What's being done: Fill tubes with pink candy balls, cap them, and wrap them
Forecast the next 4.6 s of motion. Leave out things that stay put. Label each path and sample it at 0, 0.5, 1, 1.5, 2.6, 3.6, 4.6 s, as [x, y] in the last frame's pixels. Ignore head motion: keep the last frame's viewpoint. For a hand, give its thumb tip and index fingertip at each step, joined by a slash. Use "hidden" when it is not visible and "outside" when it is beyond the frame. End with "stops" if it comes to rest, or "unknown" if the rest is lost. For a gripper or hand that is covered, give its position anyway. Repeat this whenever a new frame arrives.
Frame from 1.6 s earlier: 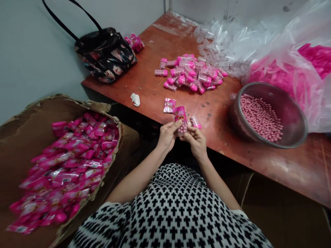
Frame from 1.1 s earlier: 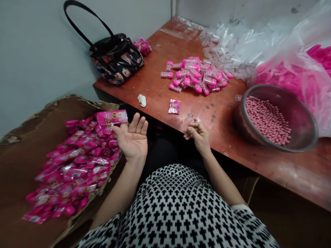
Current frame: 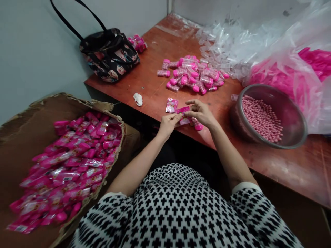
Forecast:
pink printed wrapper sleeve: [183, 114] [179, 117] [178, 117] [182, 117] [190, 113] [177, 118] hidden
candy tube with pink cap: [197, 124] [197, 125] [199, 122] [192, 128] [195, 127] [181, 123] hidden
left hand: [183, 115]/[181, 115] [179, 115]/[177, 120] [178, 115]/[177, 118] [182, 115]/[181, 117] [196, 121]/[194, 125] [185, 126]/[185, 130] [165, 108]/[163, 100]
right hand: [185, 113]/[186, 105] [205, 125]/[192, 121] [197, 125]/[202, 124] [190, 131]/[194, 130] [191, 129]/[192, 132] [184, 127]/[187, 127] [183, 125]/[185, 130]

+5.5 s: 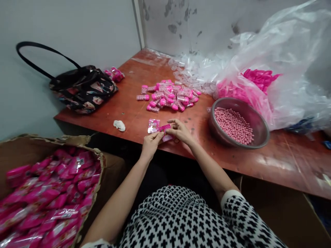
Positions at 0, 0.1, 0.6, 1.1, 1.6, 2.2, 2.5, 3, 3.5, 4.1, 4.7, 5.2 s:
pink printed wrapper sleeve: [165, 132] [166, 133] [160, 136] [167, 139] [170, 145] [157, 141] [153, 140] [160, 137] [161, 131] [164, 131] [165, 134] [169, 137]
candy tube with pink cap: hidden hidden hidden [184, 124] [184, 125] [189, 123] [191, 122] [172, 146] [172, 145] [172, 143] [172, 145] [174, 146]
left hand: [165, 133]/[165, 132] [167, 134]/[167, 135] [160, 133]/[159, 137] [168, 139]/[166, 138] [171, 145]/[169, 147] [157, 141]/[156, 143] [152, 138]/[152, 141] [158, 135]/[161, 139] [167, 136]/[165, 138] [170, 137]/[169, 141] [171, 139]/[168, 143] [175, 145]/[174, 148]
right hand: [166, 131]/[167, 124] [167, 131]/[167, 126] [176, 108]/[177, 106] [181, 131]/[180, 126] [178, 124]/[185, 124] [181, 120]/[188, 116] [190, 119]/[193, 120] [175, 149]/[172, 148] [174, 149]/[170, 145] [174, 148]/[172, 145] [175, 150]/[171, 149] [176, 151]/[174, 152]

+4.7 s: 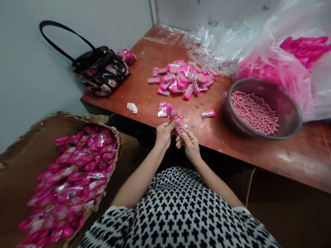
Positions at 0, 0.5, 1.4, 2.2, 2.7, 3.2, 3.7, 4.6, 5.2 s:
pink printed wrapper sleeve: [164, 110] [164, 110] [164, 110] [175, 120] [177, 129] [172, 122] [174, 123] [179, 119] [164, 122]
candy tube with pink cap: [208, 114] [208, 114] [208, 114] [208, 114] [203, 118] [196, 123] [182, 131] [181, 129] [167, 125]
left hand: [179, 121]/[176, 126] [183, 127]/[182, 131] [144, 119]/[140, 111] [174, 122]/[172, 117] [180, 129]/[176, 132] [170, 121]/[169, 123] [170, 120]/[171, 121] [181, 123]/[181, 128] [164, 127]/[166, 129]
right hand: [183, 133]/[179, 133] [184, 134]/[181, 136] [176, 130]/[178, 135] [176, 117]/[179, 112] [202, 108]/[215, 111] [198, 119]/[197, 115] [182, 131]/[185, 126] [182, 130]/[187, 128] [174, 129]/[178, 127]

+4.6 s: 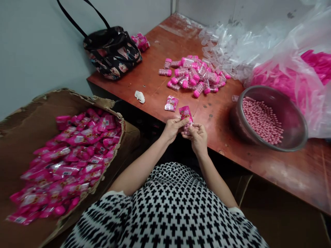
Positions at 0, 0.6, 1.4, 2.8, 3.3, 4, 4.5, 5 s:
pink printed wrapper sleeve: [186, 116] [171, 116] hidden hidden hidden hidden hidden hidden
candy tube with pink cap: [188, 126] [176, 119] hidden hidden hidden hidden hidden hidden
pink printed wrapper sleeve: [171, 103] [171, 103] [172, 102] [169, 110] [178, 108] [181, 111] stops
left hand: [189, 120]/[188, 124] [173, 120]/[174, 123] [172, 107]/[175, 104] [170, 109]/[170, 111] [181, 112]/[180, 116] [185, 118]/[184, 122] [184, 119]/[184, 123] [184, 121]/[183, 126]
right hand: [190, 127]/[194, 125] [182, 124]/[185, 123] [183, 115]/[185, 115] [182, 122]/[181, 123] [182, 124]/[182, 126] stops

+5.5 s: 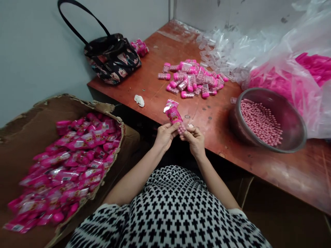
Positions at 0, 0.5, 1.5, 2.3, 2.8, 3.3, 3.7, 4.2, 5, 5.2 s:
pink printed wrapper sleeve: [170, 105] [170, 105] [173, 106] [170, 114] [166, 106] [160, 110] [173, 117] [180, 116] [188, 114] [190, 114]
candy tube with pink cap: [187, 94] [187, 94] [187, 94] [187, 94] [184, 102] [182, 108] [185, 129] [190, 127] stops
left hand: [180, 123]/[180, 125] [182, 126]/[182, 127] [173, 112]/[175, 108] [171, 116]/[169, 120] [169, 107]/[165, 112] [163, 110]/[162, 114] [174, 112]/[172, 117] [179, 112]/[179, 116] [191, 117]/[188, 121] [193, 119]/[188, 124]
right hand: [185, 132]/[187, 131] [182, 129]/[184, 128] [183, 115]/[186, 112] [188, 95]/[186, 94] [177, 103]/[179, 101] [182, 101]/[179, 109] [185, 126]/[185, 126] [190, 128]/[190, 122] [189, 128]/[194, 124] [191, 128]/[196, 125]

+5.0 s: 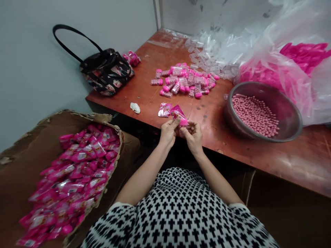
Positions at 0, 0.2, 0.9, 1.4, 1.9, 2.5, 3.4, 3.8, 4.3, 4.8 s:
pink printed wrapper sleeve: [178, 114] [180, 114] [179, 117] [169, 121] [91, 136] hidden hidden hidden hidden hidden
candy tube with pink cap: [185, 127] [185, 127] [184, 127] [173, 125] hidden hidden hidden hidden hidden hidden
pink printed wrapper sleeve: [165, 110] [165, 110] [165, 110] [165, 110] [165, 110] [168, 108] [169, 120] [176, 121] [180, 130] [171, 126]
candy tube with pink cap: hidden hidden hidden hidden hidden hidden [196, 95] [195, 111] [192, 118] [192, 122]
left hand: [182, 118]/[181, 121] [185, 119]/[182, 125] [183, 122]/[183, 125] [176, 128]/[177, 130] [121, 127]/[133, 116] [170, 112]/[170, 109] [173, 119]/[172, 122] [178, 121]/[178, 125] [181, 129]/[180, 132] [169, 120]/[168, 123]
right hand: [183, 129]/[188, 123] [184, 128]/[190, 124] [186, 129]/[189, 127] [178, 128]/[181, 126] [175, 126]/[178, 127] [177, 112]/[180, 110] [197, 94]/[192, 92] [189, 114]/[187, 103] [189, 116]/[186, 113] [192, 123]/[195, 123]

